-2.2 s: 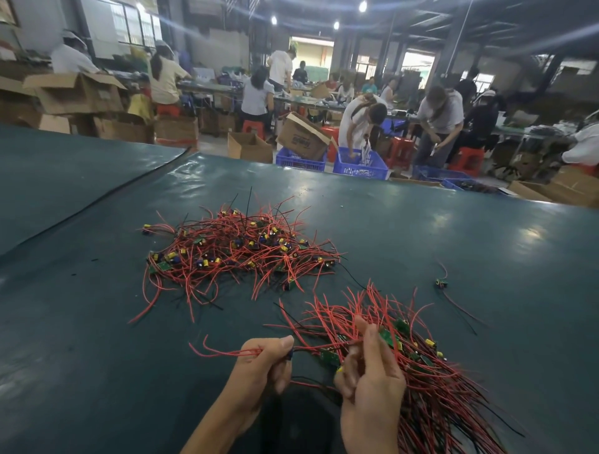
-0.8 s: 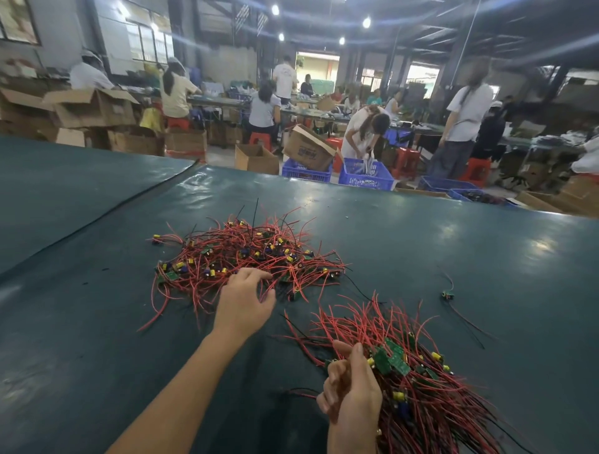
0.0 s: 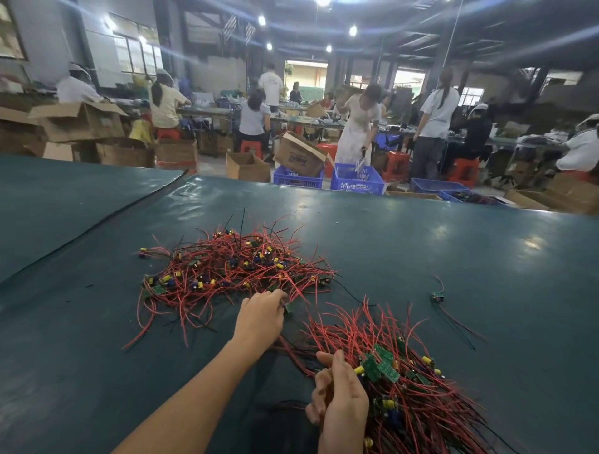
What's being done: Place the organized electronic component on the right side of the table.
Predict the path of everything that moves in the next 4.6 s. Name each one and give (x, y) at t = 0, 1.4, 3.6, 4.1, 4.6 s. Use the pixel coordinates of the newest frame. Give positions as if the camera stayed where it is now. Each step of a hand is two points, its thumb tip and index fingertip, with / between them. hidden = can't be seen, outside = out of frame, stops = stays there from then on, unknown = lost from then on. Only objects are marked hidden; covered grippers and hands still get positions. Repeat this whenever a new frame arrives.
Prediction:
small green circuit board with red and black wires: (285, 306) (283, 370) hidden (274, 369) (286, 376)
left hand: (280, 302)/(286, 291) (265, 345)/(287, 371) unknown
right hand: (335, 352)/(312, 358) (310, 360)/(290, 357) unknown

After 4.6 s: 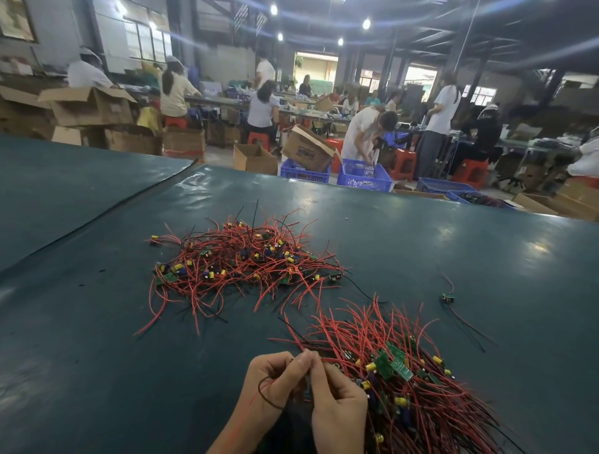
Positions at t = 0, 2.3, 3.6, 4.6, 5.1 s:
small green circuit board with red and black wires: (303, 369) (300, 367) (297, 366) (348, 354) (377, 364)
left hand: (312, 353)/(304, 389) (305, 366)/(305, 391) (306, 362)/(295, 385) (294, 348)/(298, 364) (291, 344)/(295, 354)
right hand: (307, 355)/(296, 360) (315, 357)/(306, 369) (371, 344)/(357, 344) (358, 351)/(331, 380) (362, 354)/(348, 339)

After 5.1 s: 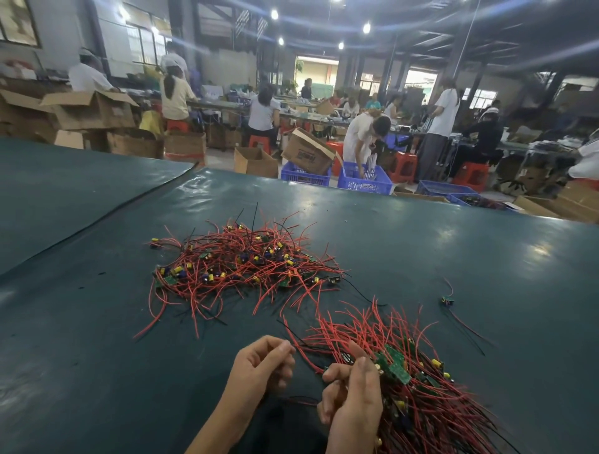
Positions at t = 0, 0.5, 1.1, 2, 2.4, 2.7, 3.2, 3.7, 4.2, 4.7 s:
small green circuit board with red and black wires: hidden hidden (229, 291) (310, 350) (309, 369) (305, 376) (301, 370) (297, 365) (288, 354) (301, 362)
left hand: (289, 346)/(293, 357) (210, 308)/(195, 292) (238, 290)/(236, 277) (276, 360)/(286, 372) (264, 355)/(275, 370) (267, 351)/(272, 354) (306, 365)/(310, 376) (297, 355)/(303, 374) (283, 341)/(286, 375) (302, 356)/(295, 385)
right hand: (360, 357)/(346, 341) (350, 353)/(339, 338) (345, 353)/(336, 340) (308, 358)/(288, 368) (315, 359)/(319, 360) (304, 364)/(301, 363) (305, 363)/(299, 367) (303, 357)/(308, 357) (360, 345)/(354, 348) (339, 351)/(326, 346)

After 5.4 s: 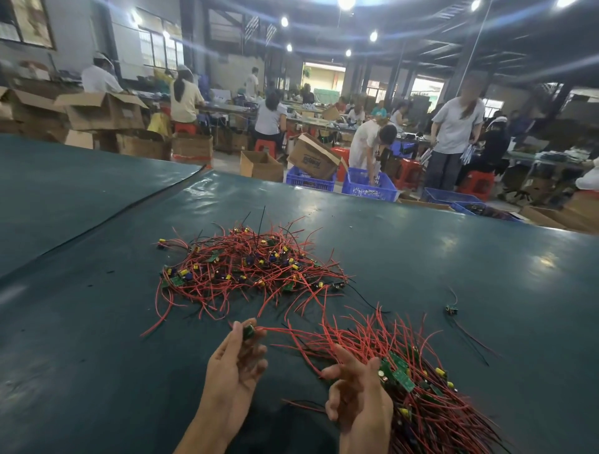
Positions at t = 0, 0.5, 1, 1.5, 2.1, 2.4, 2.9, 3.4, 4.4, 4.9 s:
small green circuit board with red and black wires: (248, 332) (274, 370) (290, 355) (294, 365) (288, 364) (281, 364) (291, 373) (283, 371) hidden hidden
left hand: (242, 326)/(261, 324) (285, 339)/(273, 386) (287, 360)/(303, 371) (304, 352)/(290, 390) (307, 359)/(288, 395) (295, 359)/(272, 391) (310, 371)/(295, 401) (306, 367)/(282, 400) unknown
right hand: (371, 357)/(331, 346) (301, 368)/(283, 384) (301, 373)/(299, 362) (320, 360)/(316, 354) (334, 354)/(331, 357) (379, 352)/(371, 355) (309, 363)/(298, 368) (315, 359)/(307, 369) unknown

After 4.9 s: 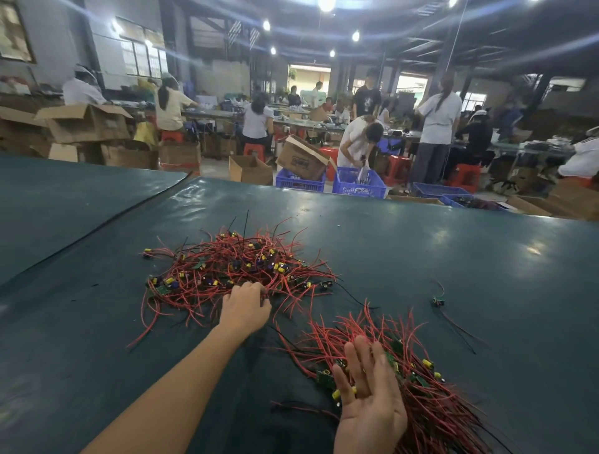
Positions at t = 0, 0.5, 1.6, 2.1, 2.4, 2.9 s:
small green circuit board with red and black wires: hidden (267, 317) (272, 339) (254, 340) (291, 369) (299, 374)

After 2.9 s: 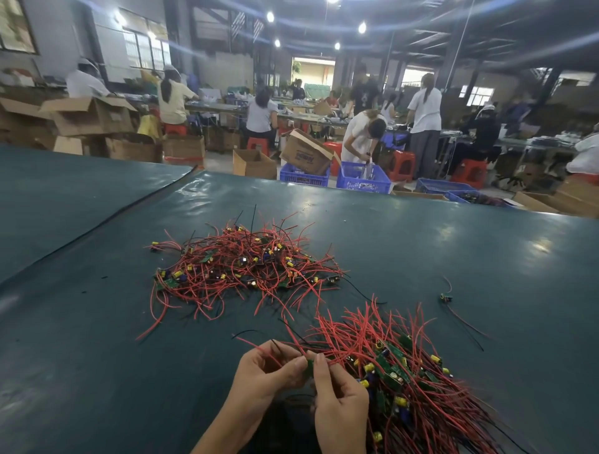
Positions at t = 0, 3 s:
small green circuit board with red and black wires: (309, 368) (352, 345)
left hand: (309, 368)/(300, 364) (271, 330)/(299, 361)
right hand: (316, 355)/(300, 355) (361, 348)/(346, 348)

